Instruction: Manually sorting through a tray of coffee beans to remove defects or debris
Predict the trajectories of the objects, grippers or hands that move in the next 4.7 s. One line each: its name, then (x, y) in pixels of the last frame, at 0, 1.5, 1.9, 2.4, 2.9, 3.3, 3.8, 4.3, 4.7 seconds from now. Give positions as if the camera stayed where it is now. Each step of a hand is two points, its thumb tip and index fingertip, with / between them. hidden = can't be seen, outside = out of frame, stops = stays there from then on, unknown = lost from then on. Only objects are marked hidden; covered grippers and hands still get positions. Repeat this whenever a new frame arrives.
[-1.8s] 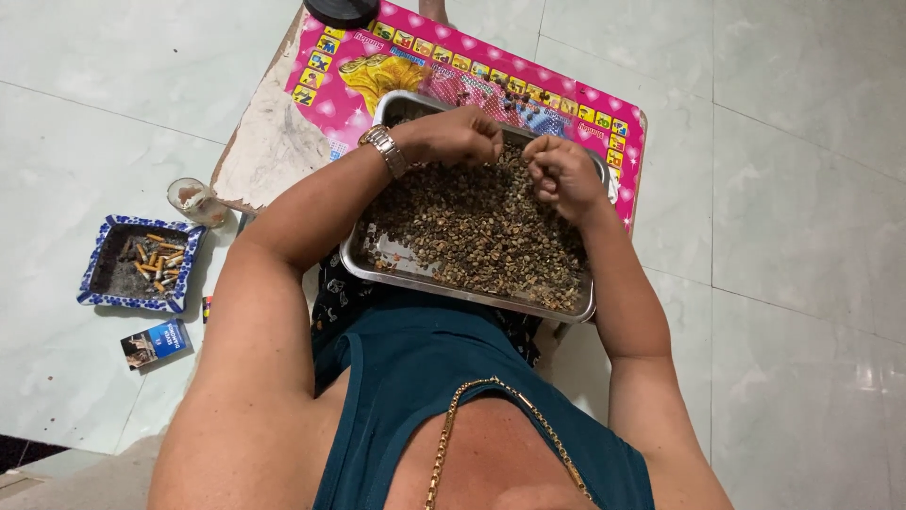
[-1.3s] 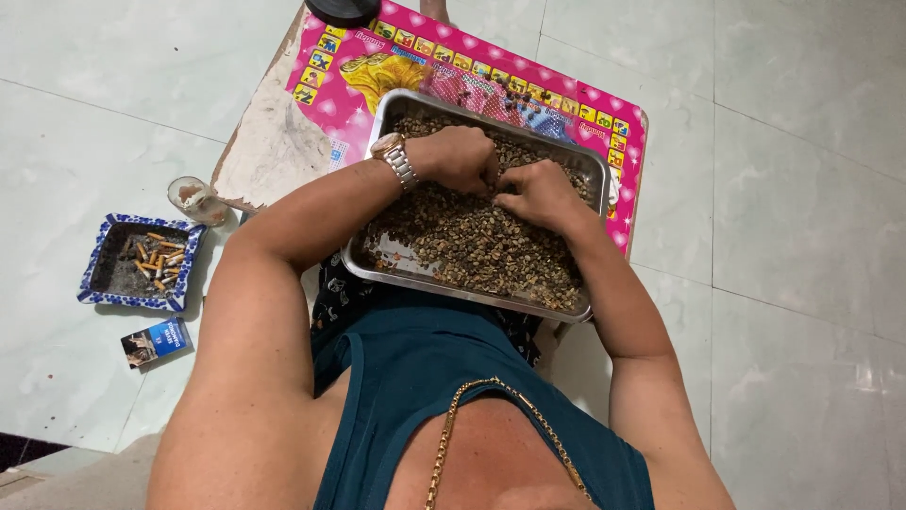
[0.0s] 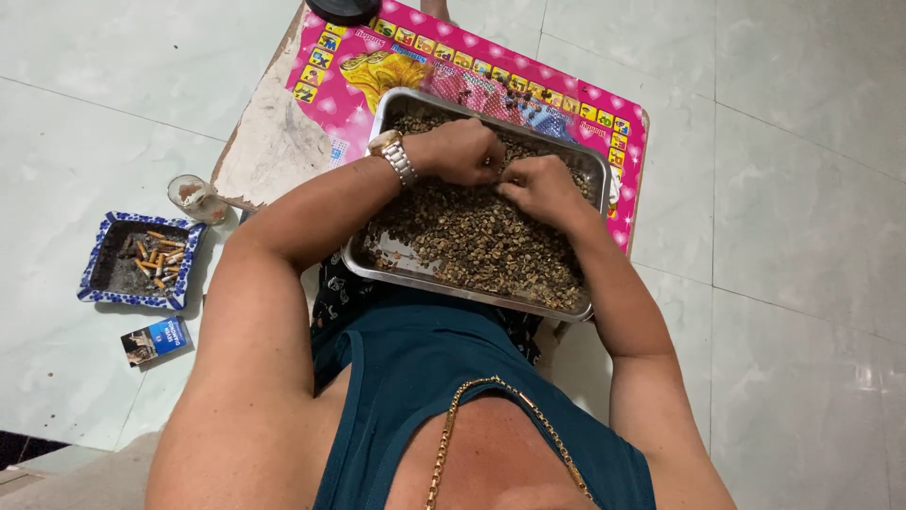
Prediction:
left hand: (495, 178)/(490, 177) (497, 162)/(490, 158) (506, 157)/(484, 162) (497, 190)/(495, 179) (495, 169)/(497, 169) (496, 155)/(493, 164) (500, 166)/(476, 167) (497, 171)/(476, 168) (487, 186)/(490, 176)
right hand: (504, 188)/(504, 187) (518, 173)/(519, 172) (550, 149)/(547, 149) (505, 194)/(507, 181) (504, 193)/(508, 185) (507, 195)/(507, 191) (511, 162)/(531, 190) (517, 154)/(539, 189) (510, 179)/(511, 176)

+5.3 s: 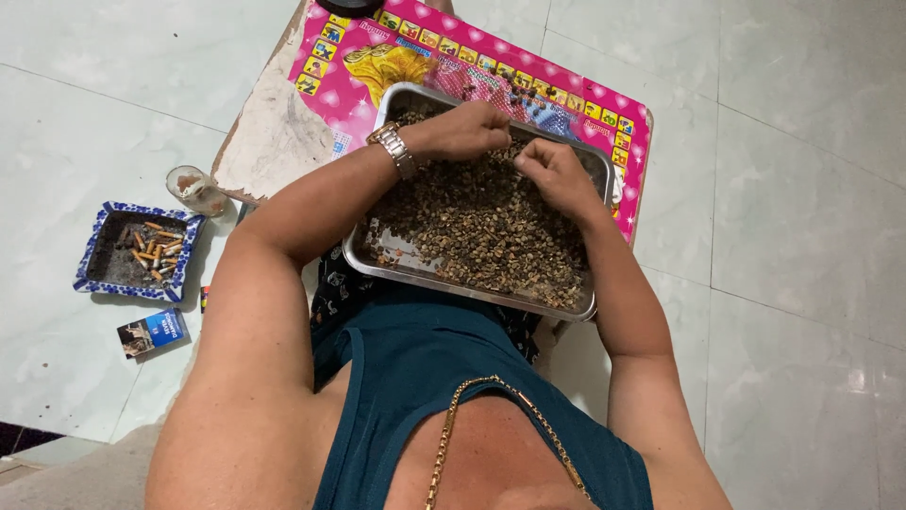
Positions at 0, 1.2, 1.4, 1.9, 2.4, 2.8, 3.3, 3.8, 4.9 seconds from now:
left hand: (502, 142)/(494, 152) (500, 155)/(491, 155) (500, 155)/(488, 156) (509, 153)/(481, 159) (483, 180)/(481, 175) (499, 157)/(491, 156) (489, 178)/(488, 169) (503, 156)/(494, 154) (492, 196)/(486, 182)
right hand: (522, 163)/(521, 170) (514, 180)/(517, 182) (514, 167)/(521, 180) (518, 169)/(513, 169) (505, 196)/(503, 189) (536, 148)/(532, 163) (509, 187)/(512, 173) (516, 170)/(520, 171) (518, 166)/(508, 166)

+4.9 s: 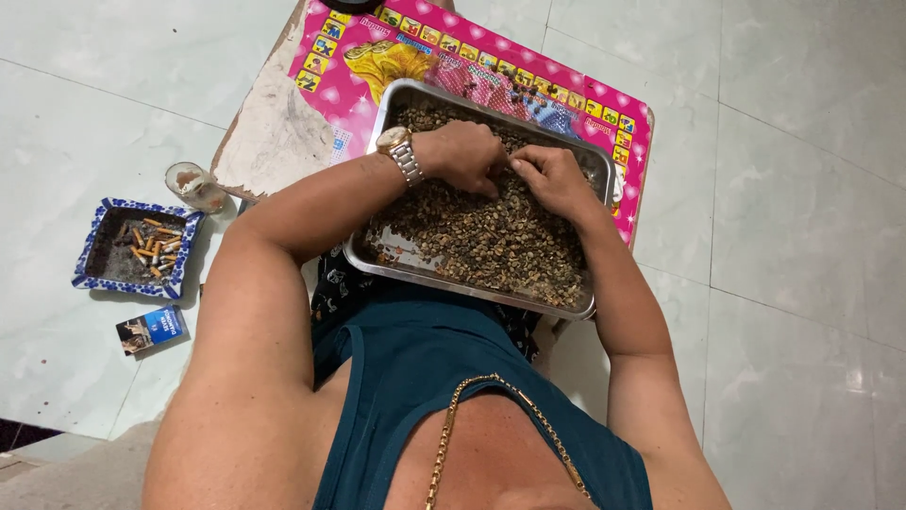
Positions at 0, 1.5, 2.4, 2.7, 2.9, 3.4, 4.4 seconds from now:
left hand: (492, 193)/(486, 180) (516, 125)/(489, 141) (486, 174)/(479, 169) (483, 180)/(478, 177) (495, 167)/(494, 168) (488, 182)/(488, 171) (483, 184)/(484, 178)
right hand: (519, 164)/(509, 164) (534, 158)/(517, 152) (520, 163)/(512, 165) (508, 195)/(509, 187) (509, 181)/(512, 178) (510, 181)/(509, 174) (503, 199)/(507, 178)

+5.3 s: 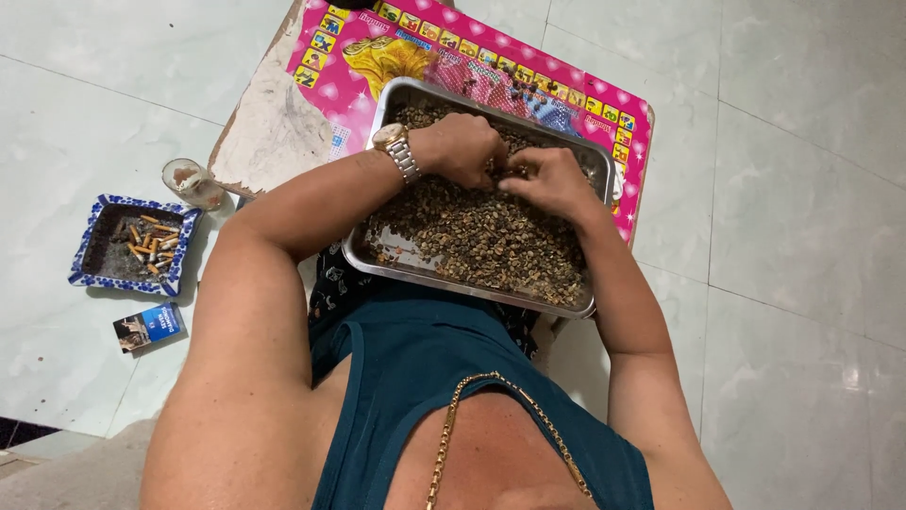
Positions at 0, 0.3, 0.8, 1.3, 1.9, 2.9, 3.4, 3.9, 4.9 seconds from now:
left hand: (489, 184)/(492, 169) (491, 177)/(486, 178) (502, 171)/(496, 168) (491, 181)/(489, 179) (498, 170)/(490, 166) (499, 161)/(493, 163) (503, 156)/(502, 161) (487, 183)/(488, 169) (494, 184)/(495, 174)
right hand: (505, 189)/(510, 172) (506, 192)/(508, 187) (531, 153)/(526, 171) (503, 186)/(506, 187) (517, 167)/(519, 168) (518, 180)/(520, 182) (525, 156)/(535, 180) (508, 193)/(512, 186) (509, 193)/(512, 175)

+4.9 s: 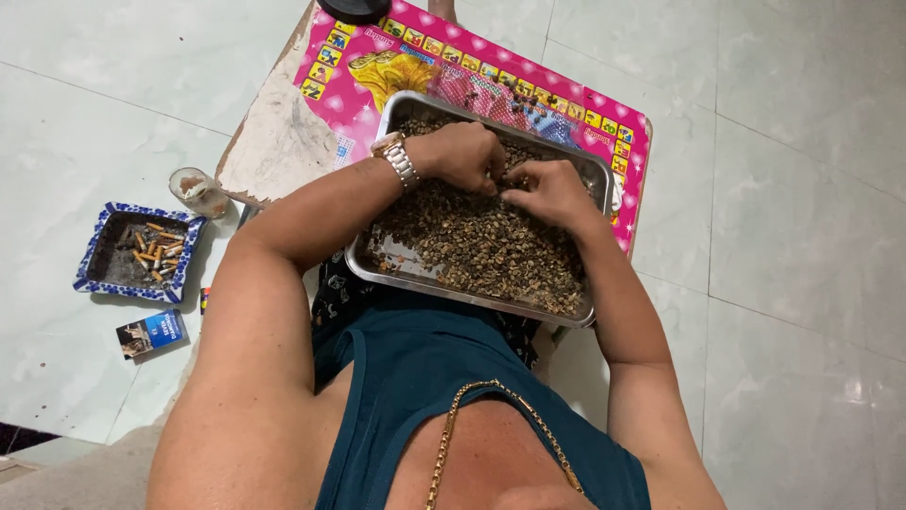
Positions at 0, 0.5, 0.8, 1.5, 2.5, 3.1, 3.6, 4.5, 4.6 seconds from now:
left hand: (493, 191)/(494, 182) (488, 183)/(485, 180) (486, 196)/(484, 190) (490, 184)/(486, 181) (502, 169)/(491, 166) (490, 176)/(493, 175) stops
right hand: (508, 200)/(511, 182) (512, 193)/(512, 187) (519, 174)/(526, 184) (512, 170)/(539, 193) (520, 167)/(542, 191) (515, 180)/(530, 183) (513, 196)/(515, 189) (508, 195)/(510, 189) (506, 202)/(510, 197)

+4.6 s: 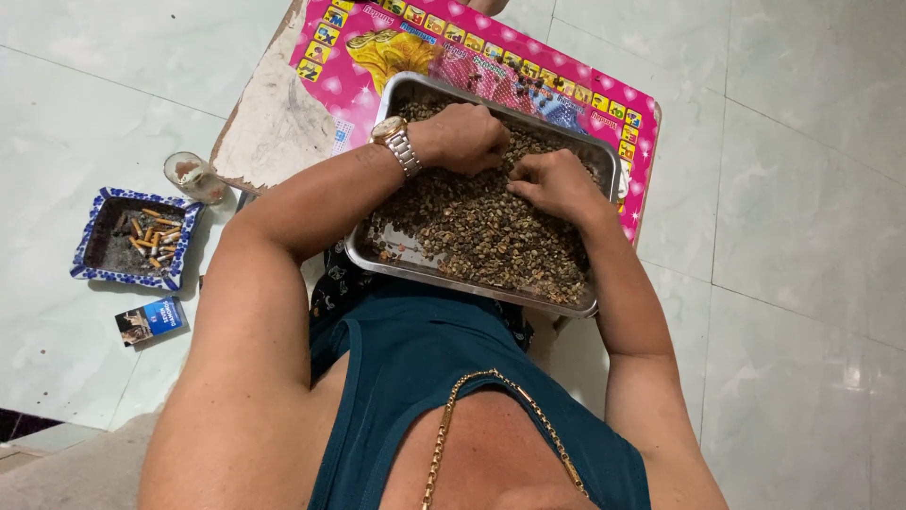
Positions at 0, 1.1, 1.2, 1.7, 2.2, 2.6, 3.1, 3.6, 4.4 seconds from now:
left hand: (499, 165)/(493, 158) (498, 164)/(493, 157) (497, 165)/(493, 157) (518, 124)/(510, 136) (540, 85)/(508, 106) (560, 19)/(541, 50) (667, 175)/(624, 150) (550, 136)/(542, 144) (497, 143)/(488, 146)
right hand: (511, 187)/(515, 183) (515, 187)/(520, 178) (515, 181)/(520, 177) (562, 136)/(553, 151) (580, 86)/(577, 127) (577, 45)/(568, 42) (327, 373)/(325, 366) (422, 294)/(421, 291) (513, 182)/(516, 168)

